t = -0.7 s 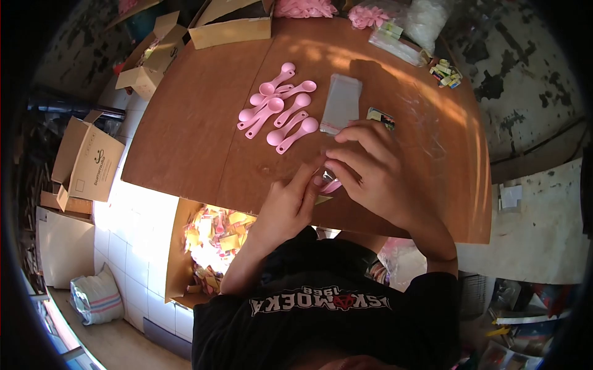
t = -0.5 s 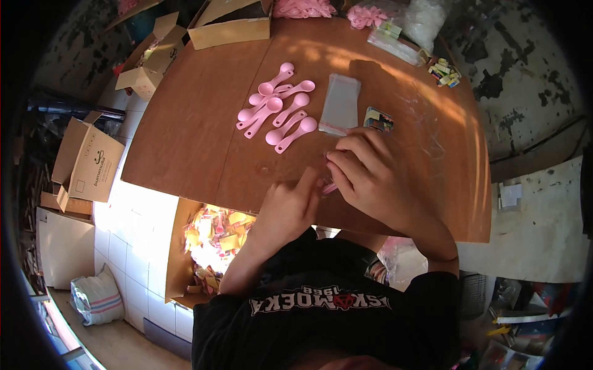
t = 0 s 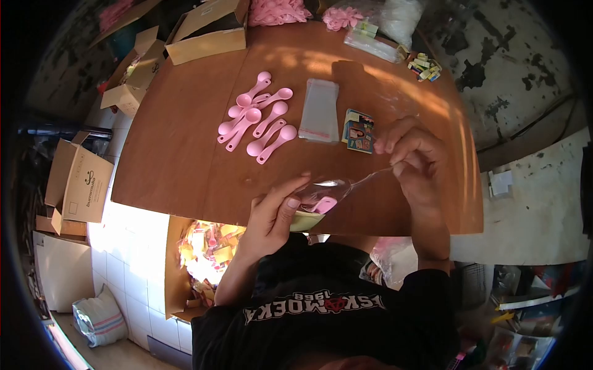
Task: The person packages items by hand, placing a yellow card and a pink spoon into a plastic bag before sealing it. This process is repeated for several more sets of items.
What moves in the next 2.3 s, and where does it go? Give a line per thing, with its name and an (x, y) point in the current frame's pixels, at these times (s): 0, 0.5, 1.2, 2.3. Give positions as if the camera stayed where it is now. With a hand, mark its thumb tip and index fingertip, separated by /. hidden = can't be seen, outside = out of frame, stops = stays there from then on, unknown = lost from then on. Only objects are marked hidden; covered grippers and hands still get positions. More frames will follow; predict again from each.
clear plastic bag with yellow card and pink spoon: (312, 205) (307, 193) (320, 156) (303, 192)
thin clear adhesive backing strip: (372, 175) (409, 109) hidden hidden
left hand: (295, 200)/(302, 172) (290, 180)/(294, 161) (313, 185)/(285, 134) (287, 169)/(290, 165)
right hand: (391, 167)/(398, 165) (416, 122)/(416, 109) (337, 151)/(335, 149) (321, 171)/(317, 166)

